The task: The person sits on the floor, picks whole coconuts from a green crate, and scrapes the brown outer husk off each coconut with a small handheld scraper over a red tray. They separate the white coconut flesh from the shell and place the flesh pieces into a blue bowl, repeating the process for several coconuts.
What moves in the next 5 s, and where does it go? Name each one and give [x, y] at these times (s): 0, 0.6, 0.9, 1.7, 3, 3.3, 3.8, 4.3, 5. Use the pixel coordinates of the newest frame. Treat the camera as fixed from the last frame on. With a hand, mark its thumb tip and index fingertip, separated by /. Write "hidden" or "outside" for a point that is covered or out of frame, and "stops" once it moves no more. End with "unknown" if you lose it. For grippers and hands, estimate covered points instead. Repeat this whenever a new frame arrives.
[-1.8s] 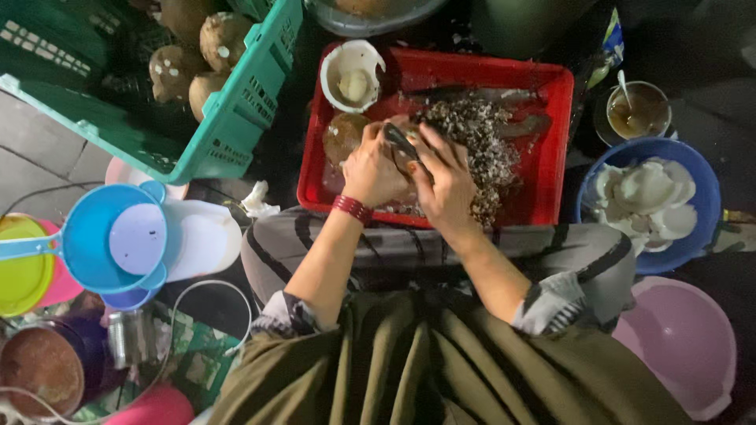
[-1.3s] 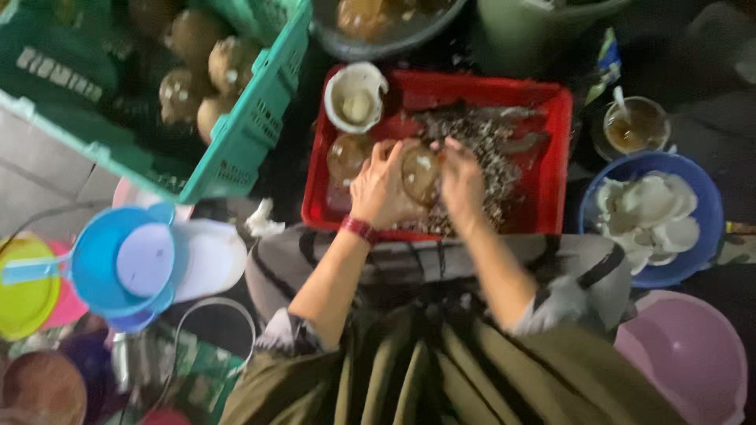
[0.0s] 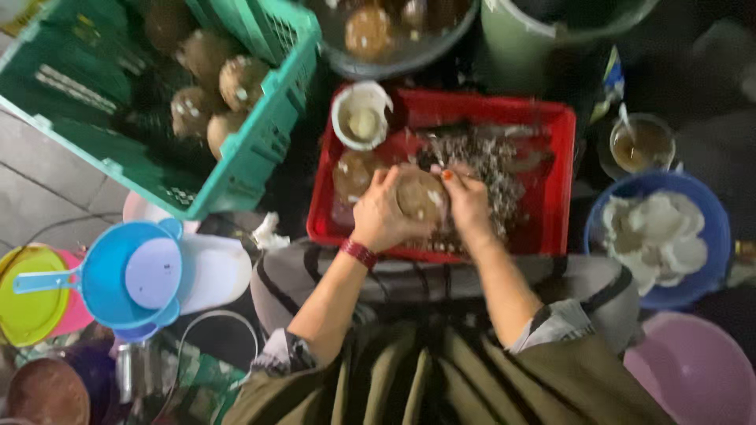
small dark handheld scraper: [442, 170] [439, 169] [401, 194] [428, 172] [447, 172] [435, 166] [445, 168] [434, 170] [444, 168]
left hand: [428, 227]/[413, 170] [433, 233]/[419, 175] [437, 220]/[415, 167] [431, 219]/[415, 165] [426, 234]/[416, 173] [432, 231]/[429, 173] [427, 231]/[417, 167] stops
right hand: [444, 178]/[433, 178] [447, 173]/[438, 177] [439, 196]/[436, 184] [434, 192]/[429, 181] [441, 178]/[432, 177] [449, 179]/[438, 182] [439, 179]/[438, 169] [433, 187]/[428, 172] [442, 186]/[435, 193]

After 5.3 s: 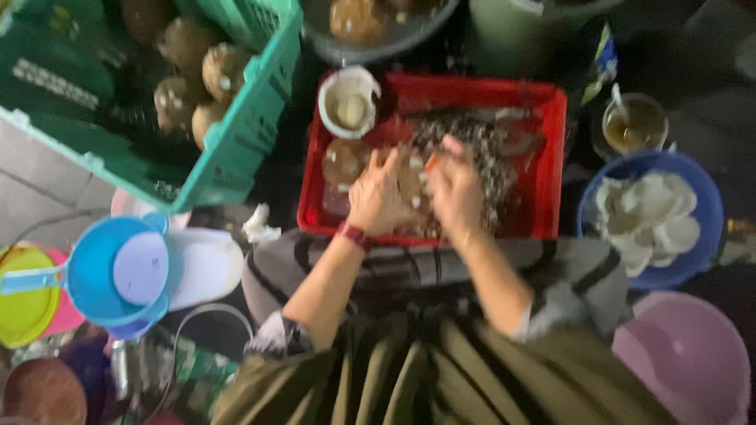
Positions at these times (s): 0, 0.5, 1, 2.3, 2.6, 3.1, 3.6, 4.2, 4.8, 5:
partly peeled coconut: [408, 179] [416, 177] [416, 177] [409, 176] [404, 171] [411, 179] [423, 185] [411, 184] [417, 183] [415, 177]
small dark handheld scraper: [437, 151] [439, 144] [451, 159] [433, 149] [443, 153] [418, 157] [448, 165] [432, 166] [445, 152] [439, 150]
left hand: [418, 221]/[403, 153] [421, 219]/[406, 157] [419, 211]/[406, 150] [417, 208]/[405, 145] [413, 206]/[391, 139] [428, 200]/[401, 147] [431, 218]/[424, 155] [434, 216]/[414, 153] [423, 216]/[412, 157] [430, 212]/[416, 148]
right hand: [436, 164]/[431, 153] [443, 154]/[433, 161] [438, 164]/[430, 166] [428, 160]/[426, 159] [439, 161]/[440, 169] [429, 171]/[427, 170] [449, 157]/[439, 157] [439, 164]/[439, 152] [434, 159]/[429, 150] [437, 164]/[431, 156]

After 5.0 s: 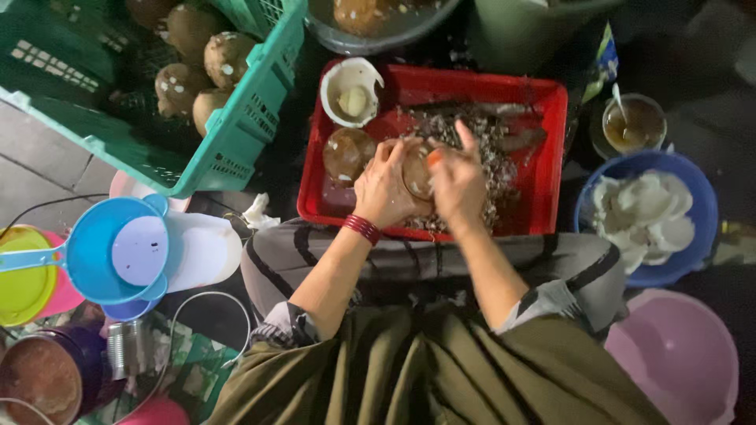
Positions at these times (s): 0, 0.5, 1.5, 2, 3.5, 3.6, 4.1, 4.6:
small dark handheld scraper: [441, 145] [441, 128] [440, 128] [454, 131] [445, 131] [452, 140] [435, 148] [443, 135]
left hand: [430, 207]/[418, 143] [423, 212]/[418, 151] [430, 211]/[420, 147] [430, 206]/[419, 143] [433, 206]/[418, 147] [433, 208]/[423, 143] [435, 192]/[419, 145] [427, 204]/[423, 138]
right hand: [438, 159]/[433, 152] [438, 154]/[430, 149] [441, 150]/[438, 148] [451, 154]/[442, 143] [447, 154]/[441, 158] [443, 151]/[440, 152] [443, 155]/[438, 149] [443, 137]/[442, 139]

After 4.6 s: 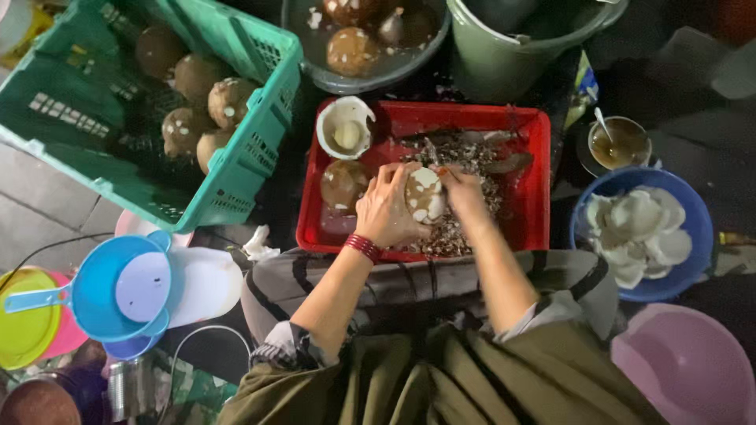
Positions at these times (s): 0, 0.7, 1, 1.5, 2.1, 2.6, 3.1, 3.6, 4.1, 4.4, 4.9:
small dark handheld scraper: [436, 161] [436, 162] [431, 166] [458, 170] [453, 160] [446, 164] [437, 162] [447, 170] [426, 165] [447, 157] [443, 170]
left hand: [424, 227]/[416, 165] [439, 216]/[409, 167] [440, 221]/[409, 167] [420, 221]/[423, 160] [422, 241]/[425, 180] [433, 224]/[417, 168] [424, 225]/[412, 162] [431, 224]/[399, 156] [431, 222]/[415, 161] [419, 242]/[419, 176] [430, 223]/[410, 169]
right hand: [436, 163]/[435, 164] [432, 175]/[435, 176] [436, 176]/[439, 180] [454, 165]/[446, 170] [458, 169]/[447, 168] [442, 178]/[436, 164] [430, 177]/[431, 162] [447, 191]/[450, 194] [426, 187]/[434, 164] [453, 169]/[445, 167] [437, 182]/[432, 190]

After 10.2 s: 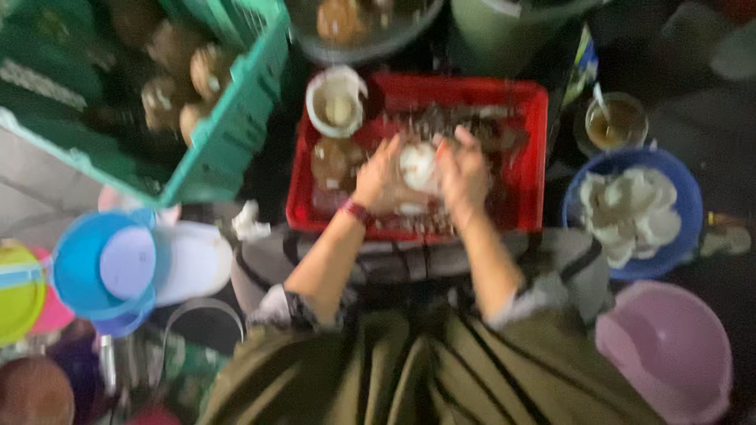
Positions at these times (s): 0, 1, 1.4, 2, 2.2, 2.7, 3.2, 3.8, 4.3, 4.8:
partly peeled coconut: [417, 169] [423, 167] [431, 176] [423, 174] [427, 172] [428, 173] [429, 169] [421, 174] [434, 167] [414, 171]
small dark handheld scraper: [445, 138] [452, 135] [461, 135] [448, 150] [448, 138] [455, 141] [450, 150] [427, 148] [455, 135] [441, 140]
left hand: [430, 202]/[416, 136] [434, 199]/[414, 134] [435, 209]/[435, 144] [440, 198]/[426, 143] [435, 204]/[424, 146] [439, 205]/[433, 146] [439, 200]/[427, 134] [440, 193]/[423, 137] [439, 209]/[434, 139] [427, 204]/[407, 127]
right hand: [445, 146]/[435, 152] [455, 143]/[444, 141] [461, 142]/[448, 144] [449, 155]/[447, 153] [447, 151]/[443, 145] [452, 154]/[447, 157] [449, 159]/[445, 149] [438, 155]/[439, 139] [449, 144]/[439, 156] [429, 161]/[433, 159]

